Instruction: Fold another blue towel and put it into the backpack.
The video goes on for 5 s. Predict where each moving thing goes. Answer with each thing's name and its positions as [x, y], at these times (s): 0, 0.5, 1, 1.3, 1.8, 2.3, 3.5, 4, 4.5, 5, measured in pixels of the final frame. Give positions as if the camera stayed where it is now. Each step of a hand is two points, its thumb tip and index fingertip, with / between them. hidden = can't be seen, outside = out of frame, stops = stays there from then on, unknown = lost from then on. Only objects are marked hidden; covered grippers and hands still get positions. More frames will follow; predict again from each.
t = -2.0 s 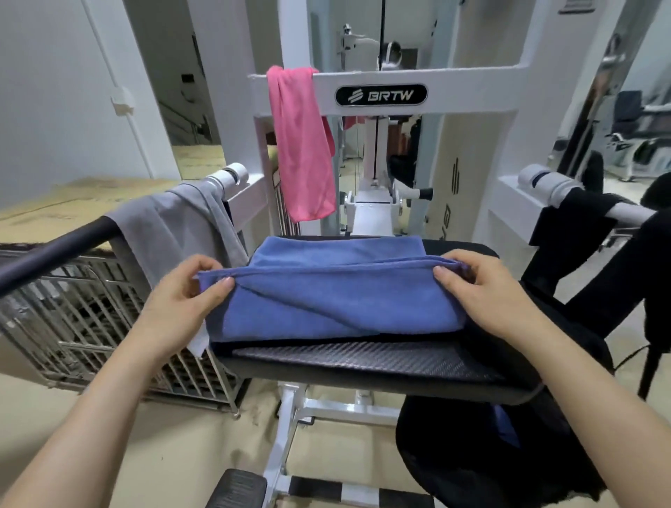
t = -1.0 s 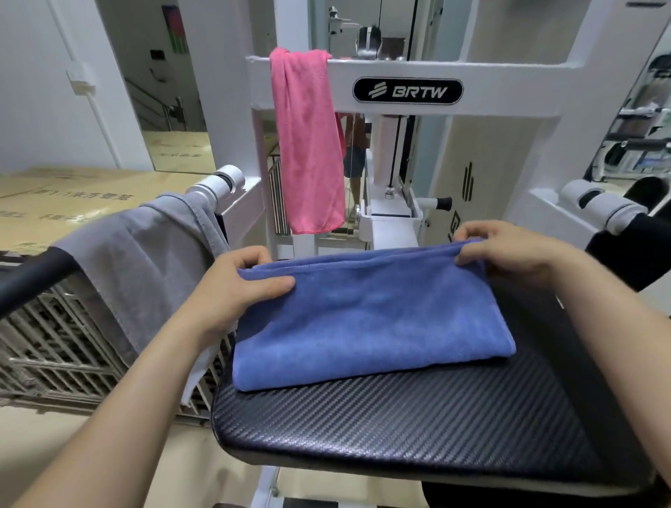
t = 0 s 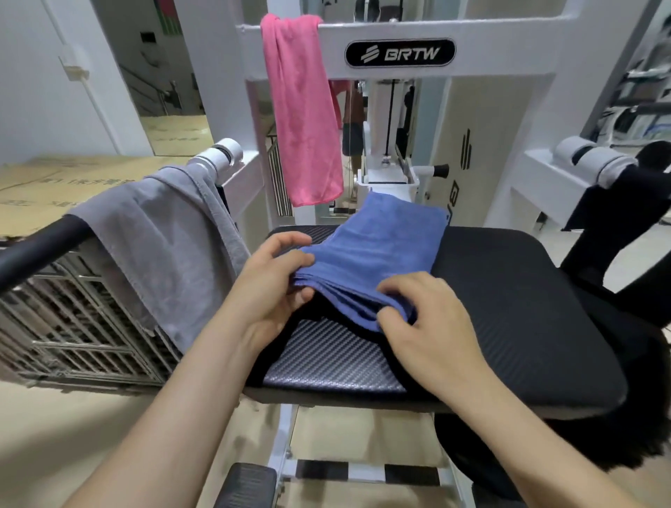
blue towel: [375, 257] [392, 269] [412, 326] [449, 384] [474, 404] [391, 346] [414, 319] [464, 322] [638, 372] [625, 409]
black backpack: [613, 388] [613, 388] [613, 388] [613, 388] [613, 388] [613, 388] [613, 388] [613, 388] [613, 388] [536, 392]
left hand: [316, 258]/[314, 241] [327, 284]/[334, 275] [359, 431]/[367, 354] [363, 454]/[368, 425] [411, 351]/[387, 365] [352, 298]/[335, 325] [351, 311]/[339, 285] [439, 309]/[429, 280] [527, 472]/[541, 469] [455, 461]/[451, 430]
right hand: [386, 308]/[372, 301] [422, 307]/[406, 283] [467, 428]/[437, 371] [495, 456]/[457, 427] [494, 337]/[482, 341] [416, 278]/[412, 275] [430, 271]/[410, 277] [491, 303]/[466, 258] [660, 357]/[646, 333] [653, 405]/[624, 384]

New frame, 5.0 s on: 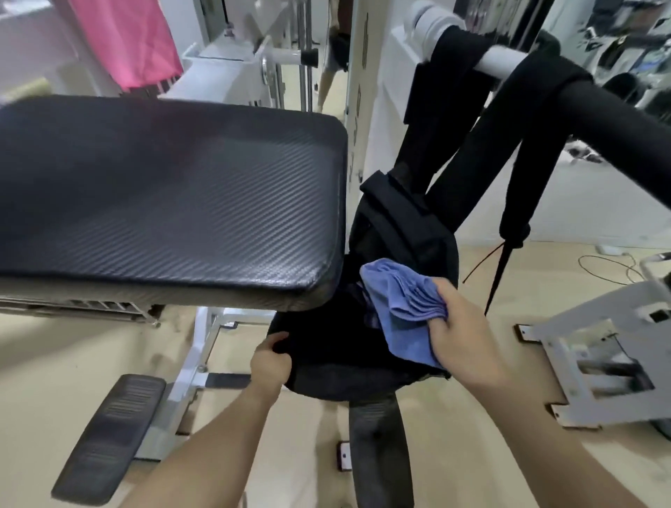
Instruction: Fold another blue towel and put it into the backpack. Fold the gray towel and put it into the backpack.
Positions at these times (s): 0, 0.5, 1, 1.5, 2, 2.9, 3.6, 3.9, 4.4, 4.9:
blue towel: [405, 310] [380, 328] [333, 423] [368, 382] [345, 384] [394, 339] stops
black backpack: [377, 304] [373, 354] [351, 425] [374, 430] [388, 399] [384, 342] hidden hidden hidden [402, 335]
left hand: [282, 365]/[290, 338] [269, 356]/[233, 323] [231, 500]/[248, 493] outside/[284, 496] outside/[292, 488] [257, 397]/[280, 380] outside outside outside outside
right hand: [433, 306]/[411, 287] [419, 323]/[404, 312] [335, 399]/[332, 399] [333, 433]/[331, 405] [346, 407]/[345, 356] [269, 264]/[252, 279] outside outside outside outside

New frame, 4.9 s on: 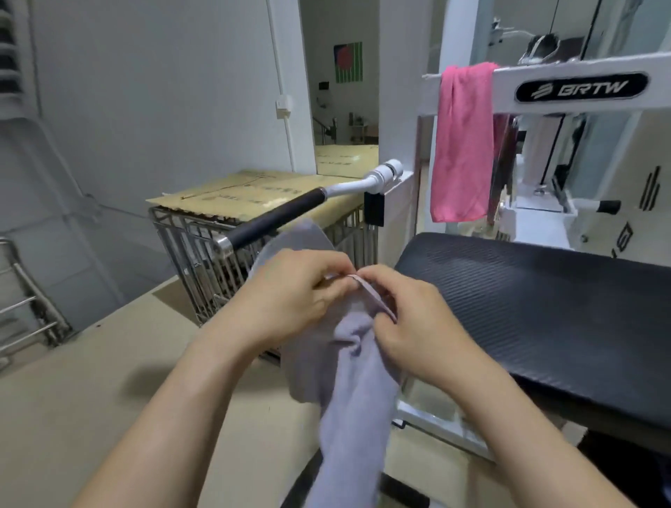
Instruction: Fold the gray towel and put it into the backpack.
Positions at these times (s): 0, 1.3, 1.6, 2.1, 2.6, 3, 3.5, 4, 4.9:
gray towel: [341, 361] [502, 340] [514, 342] [533, 346] [523, 314] [561, 329] [563, 308] [470, 304] [593, 366]
left hand: [358, 275]/[355, 288] [382, 225]/[389, 218] [396, 211]/[398, 205] [517, 247]/[523, 231] outside outside [579, 275]/[599, 263] outside/[614, 394] [520, 337]/[489, 318]
right hand: [378, 314]/[348, 291] [623, 259]/outside [665, 285]/outside outside outside outside [621, 153]/[632, 144] [544, 235]/[541, 230] [572, 257]/[541, 244]

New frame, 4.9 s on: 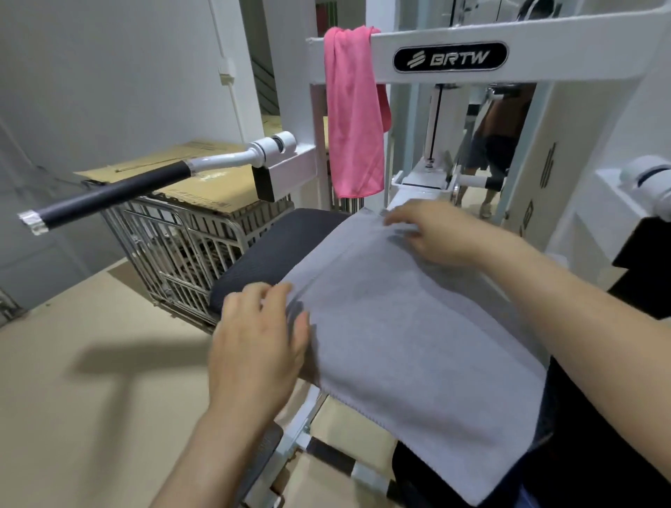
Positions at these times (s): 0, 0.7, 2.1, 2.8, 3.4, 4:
gray towel: [414, 340] [386, 320] [344, 93] [349, 270] [347, 304] [329, 285]
left hand: [306, 314]/[294, 297] [254, 286]/[259, 308] [239, 45]/[253, 36] [248, 299]/[258, 295] [233, 343]/[261, 328] [243, 263]/[250, 273]
right hand: [405, 236]/[384, 223] [371, 211]/[371, 213] [467, 5]/[458, 34] [477, 363]/[460, 350] [430, 400]/[408, 375] [431, 284]/[424, 289]

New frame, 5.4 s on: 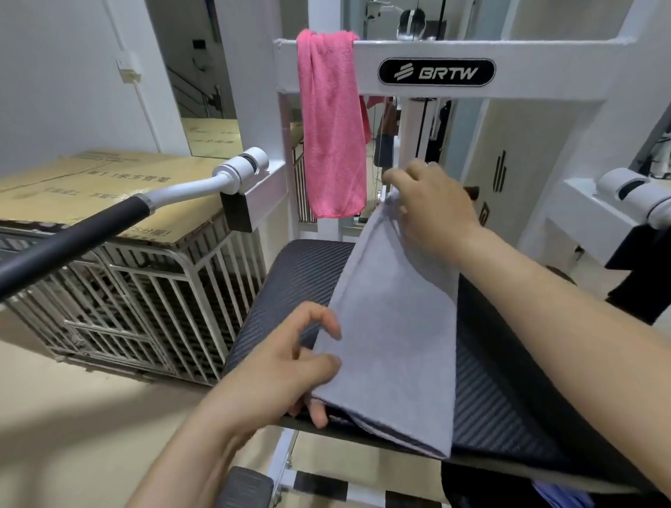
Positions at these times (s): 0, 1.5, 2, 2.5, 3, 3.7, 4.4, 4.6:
gray towel: [396, 330] [363, 351] [350, 347] [353, 355] [482, 344] outside [624, 472] [616, 491]
black backpack: [535, 487] [535, 487] [535, 487] [535, 487] [535, 487] [535, 487] [618, 446] [641, 504]
left hand: [337, 362]/[339, 341] [313, 291]/[323, 323] [300, 299]/[286, 327] [319, 323]/[289, 329] [514, 429]/[505, 389] outside outside outside
right hand: [410, 213]/[393, 191] [382, 268]/[390, 285] [369, 266]/[387, 297] [395, 338]/[408, 302] [499, 330]/[451, 337] outside outside/[628, 471] outside/[613, 462]

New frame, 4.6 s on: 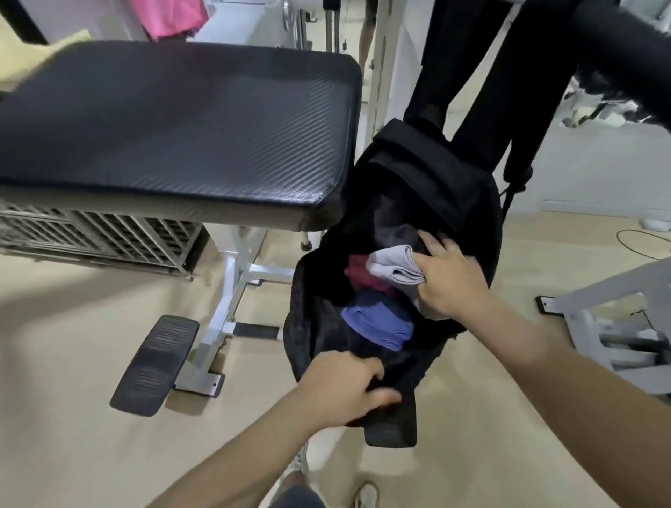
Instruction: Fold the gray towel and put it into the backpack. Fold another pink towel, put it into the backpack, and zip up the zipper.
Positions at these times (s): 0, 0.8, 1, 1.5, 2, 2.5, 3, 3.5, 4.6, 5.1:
gray towel: [398, 268] [378, 311] [376, 311] [385, 273] stops
pink towel: [170, 17] [170, 17] [170, 17] [170, 17] [170, 17] [170, 17] outside outside outside outside
black backpack: [398, 267] [425, 295] [417, 299] [399, 286] [379, 320] [298, 328] stops
left hand: [397, 392]/[373, 376] [369, 441]/[359, 442] [365, 448]/[350, 452] [335, 442]/[328, 430] [276, 320]/[305, 333] outside [132, 1]/outside outside unknown
right hand: [413, 280]/[404, 249] [368, 358]/[369, 330] [351, 360]/[347, 340] [369, 325]/[352, 318] [298, 145]/[259, 134] outside outside outside unknown

